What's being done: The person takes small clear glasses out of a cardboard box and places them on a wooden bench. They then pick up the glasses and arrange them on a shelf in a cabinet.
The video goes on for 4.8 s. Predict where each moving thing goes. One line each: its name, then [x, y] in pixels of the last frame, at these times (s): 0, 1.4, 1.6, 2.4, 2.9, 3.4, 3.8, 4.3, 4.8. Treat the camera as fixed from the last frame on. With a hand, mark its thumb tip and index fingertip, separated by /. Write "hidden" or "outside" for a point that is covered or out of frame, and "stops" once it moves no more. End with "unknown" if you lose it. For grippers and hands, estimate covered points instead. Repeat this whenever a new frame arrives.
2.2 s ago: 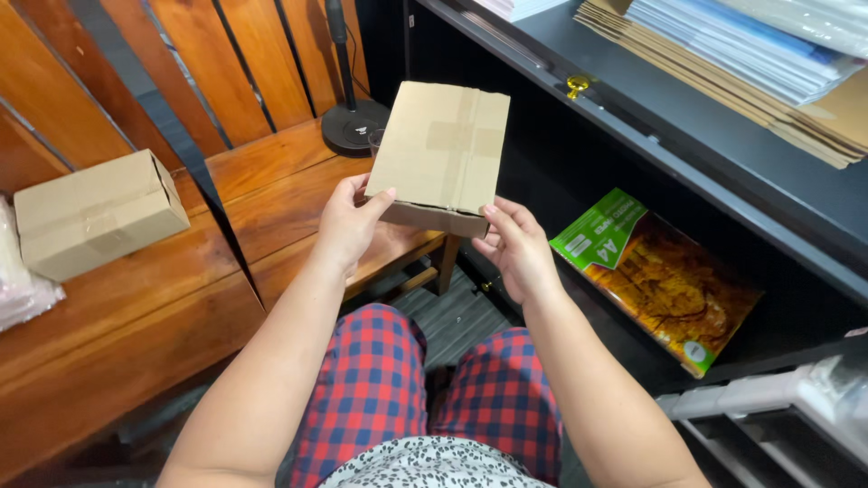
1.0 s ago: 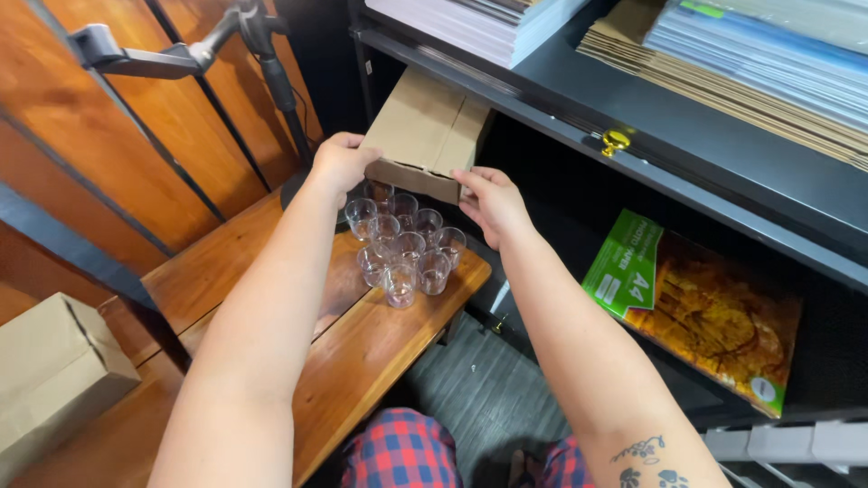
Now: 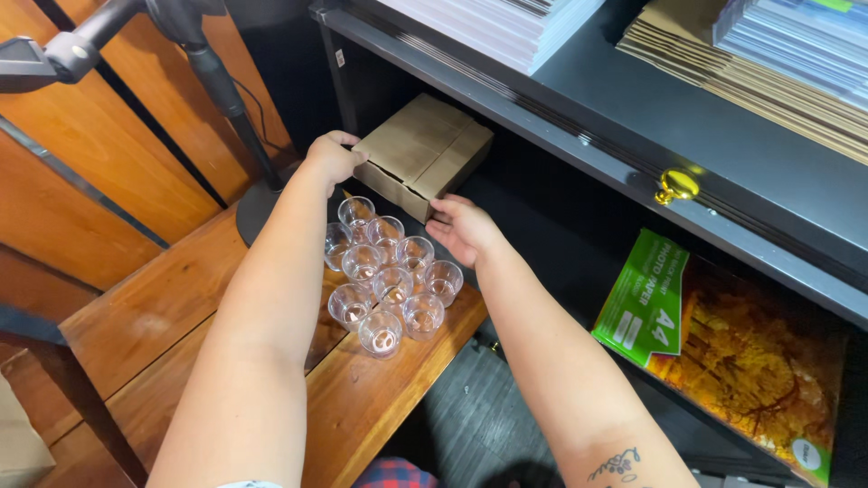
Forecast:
small taped cardboard box: [422, 152] [430, 174] stops
left hand: [366, 155]/[359, 144] [297, 378]/[298, 361] [294, 424]/[293, 410] [328, 443]/[318, 423] [321, 418]/[313, 401] [343, 389]/[334, 378] [379, 359]/[362, 335] [385, 354]/[369, 326] [391, 372]/[365, 344]
right hand: [429, 197]/[443, 194] [495, 375]/[488, 366] [488, 417]/[489, 421] outside/[485, 483] outside/[518, 477] [488, 431]/[488, 419] [405, 372]/[415, 343] [398, 358]/[410, 326] [393, 373]/[403, 346]

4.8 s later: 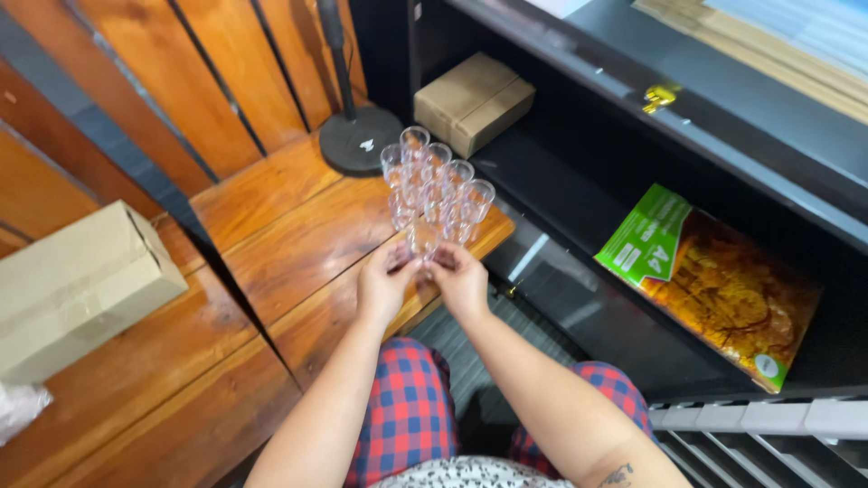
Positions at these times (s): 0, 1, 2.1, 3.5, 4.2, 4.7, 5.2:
small clear glass: [422, 244] [630, 1] outside outside stops
small clear glass: [457, 224] [457, 224] [457, 224] [457, 224] [452, 228] [463, 228] [538, 150]
left hand: [423, 261]/[404, 241] [620, 34]/[590, 25] outside [444, 250]/[432, 229] [452, 248]/[437, 225] [462, 249]/[443, 229] [543, 175]/[522, 152]
right hand: [424, 263]/[434, 244] [623, 43]/[651, 14] [644, 5]/outside [465, 249]/[481, 229] [448, 256]/[465, 232] [457, 254]/[473, 233] [527, 180]/[551, 157]

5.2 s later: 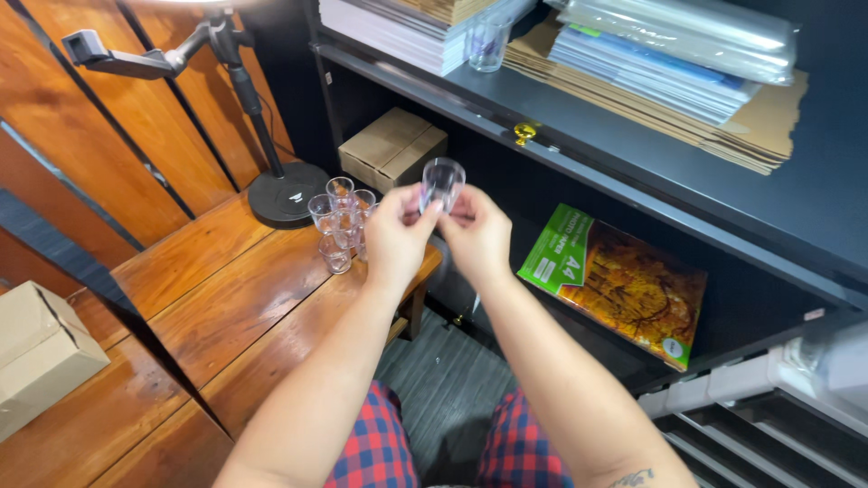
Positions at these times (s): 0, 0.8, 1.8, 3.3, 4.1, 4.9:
small clear glass: [441, 184] [534, 68] stops
left hand: [445, 204]/[426, 187] [526, 96]/[512, 78] [529, 101]/[520, 73] [406, 284]/[398, 268] [406, 265]/[390, 246] [418, 248]/[400, 229]
right hand: [433, 210]/[451, 189] [523, 98]/[545, 83] [536, 88]/[558, 71] [423, 265]/[429, 253] [403, 262]/[409, 236] [418, 256]/[433, 224]

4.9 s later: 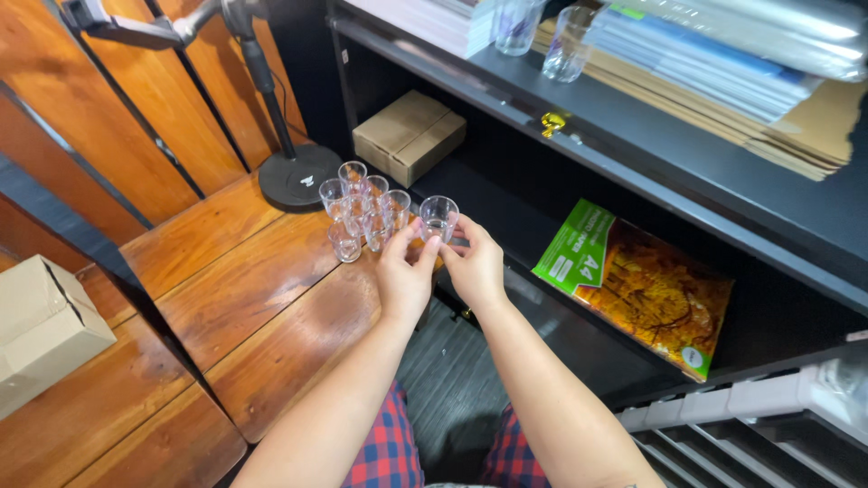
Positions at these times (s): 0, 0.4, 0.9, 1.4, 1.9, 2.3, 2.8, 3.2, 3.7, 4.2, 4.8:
small clear glass: [437, 220] [470, 132] [520, 55] [530, 45] [530, 42] [529, 42] [535, 55] stops
left hand: [435, 237]/[417, 217] [472, 155]/[450, 133] [521, 82]/[499, 61] [528, 63]/[506, 50] [524, 66]/[507, 57] [526, 73]/[510, 59] [520, 82]/[504, 60] [478, 214]/[475, 200] [370, 268]/[368, 261] [345, 258]/[319, 231] [356, 270]/[338, 248]
right hand: [435, 245]/[452, 213] [464, 166]/[491, 136] [514, 92]/[540, 65] [526, 80]/[549, 59] [534, 77]/[553, 64] [537, 77]/[553, 65] [549, 74]/[561, 62] [541, 107]/[548, 92] [435, 229]/[437, 221] [355, 282]/[369, 253] [351, 284]/[364, 248]

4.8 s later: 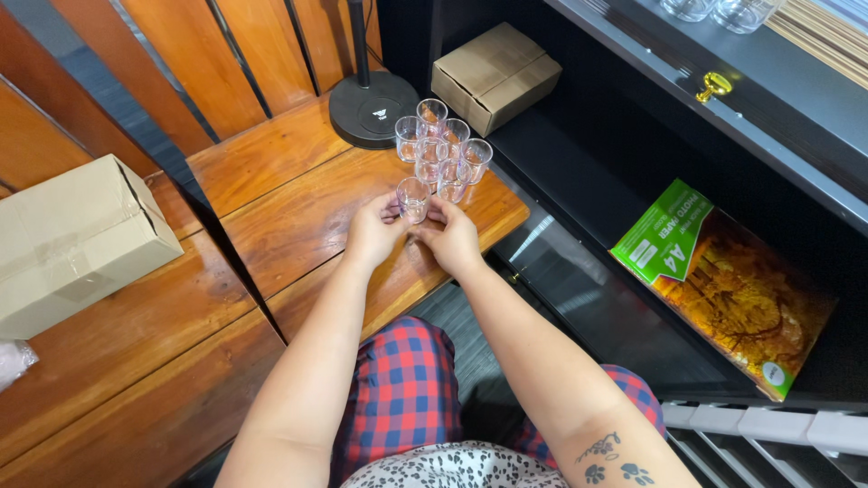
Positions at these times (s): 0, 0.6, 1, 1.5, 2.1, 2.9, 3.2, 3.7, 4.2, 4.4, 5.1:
small clear glass: [412, 201] [421, 213] [460, 188] [675, 76] outside [855, 23] [848, 26] [834, 42] stops
left hand: [417, 219]/[401, 192] [421, 233]/[405, 208] [463, 217]/[438, 186] [684, 117]/[652, 82] outside/[857, 40] outside/[836, 37] outside/[841, 33] [712, 153]/[705, 124] [457, 230]/[454, 223] [436, 222]/[430, 213] [445, 209]/[426, 189]
right hand: [413, 233]/[431, 196] [422, 234]/[435, 207] [456, 218]/[475, 185] [662, 120]/[706, 87] [866, 64]/outside [847, 63]/outside [846, 64]/outside outside [549, 217]/[554, 202] [487, 234]/[495, 222] [456, 216]/[477, 193]

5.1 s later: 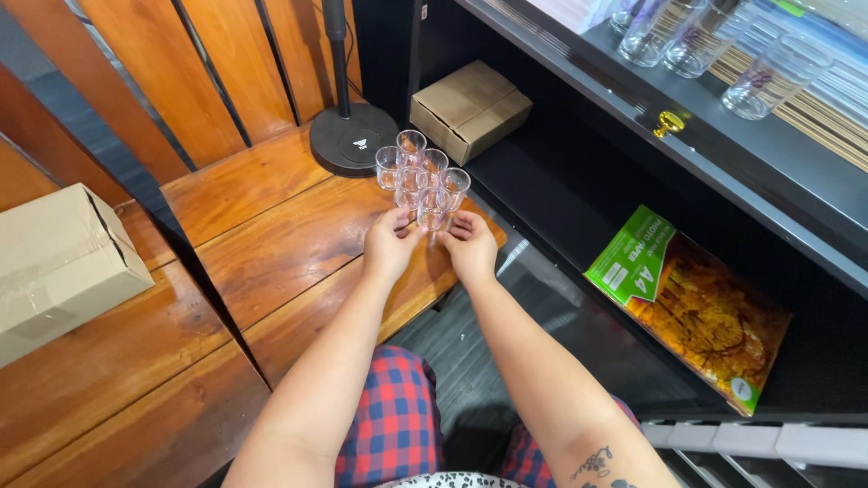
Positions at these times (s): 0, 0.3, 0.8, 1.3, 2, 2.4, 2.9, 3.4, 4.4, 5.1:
small clear glass: [431, 211] [430, 209] [428, 210] [426, 212] [425, 214] [423, 215] [427, 219] [432, 217] [742, 51] [743, 52]
left hand: [427, 228]/[408, 209] [426, 229]/[410, 206] [429, 232]/[412, 205] [429, 236]/[412, 207] [427, 235]/[410, 205] [427, 235]/[412, 206] [431, 238]/[413, 212] [438, 237]/[416, 213] [755, 83]/[721, 46] [755, 79]/[716, 49]
right hand: [438, 234]/[457, 212] [431, 232]/[448, 206] [429, 236]/[441, 212] [429, 237]/[438, 214] [430, 235]/[438, 216] [430, 237]/[439, 216] [427, 239]/[440, 212] [432, 240]/[445, 215] [736, 83]/[765, 73] [767, 98]/[809, 79]

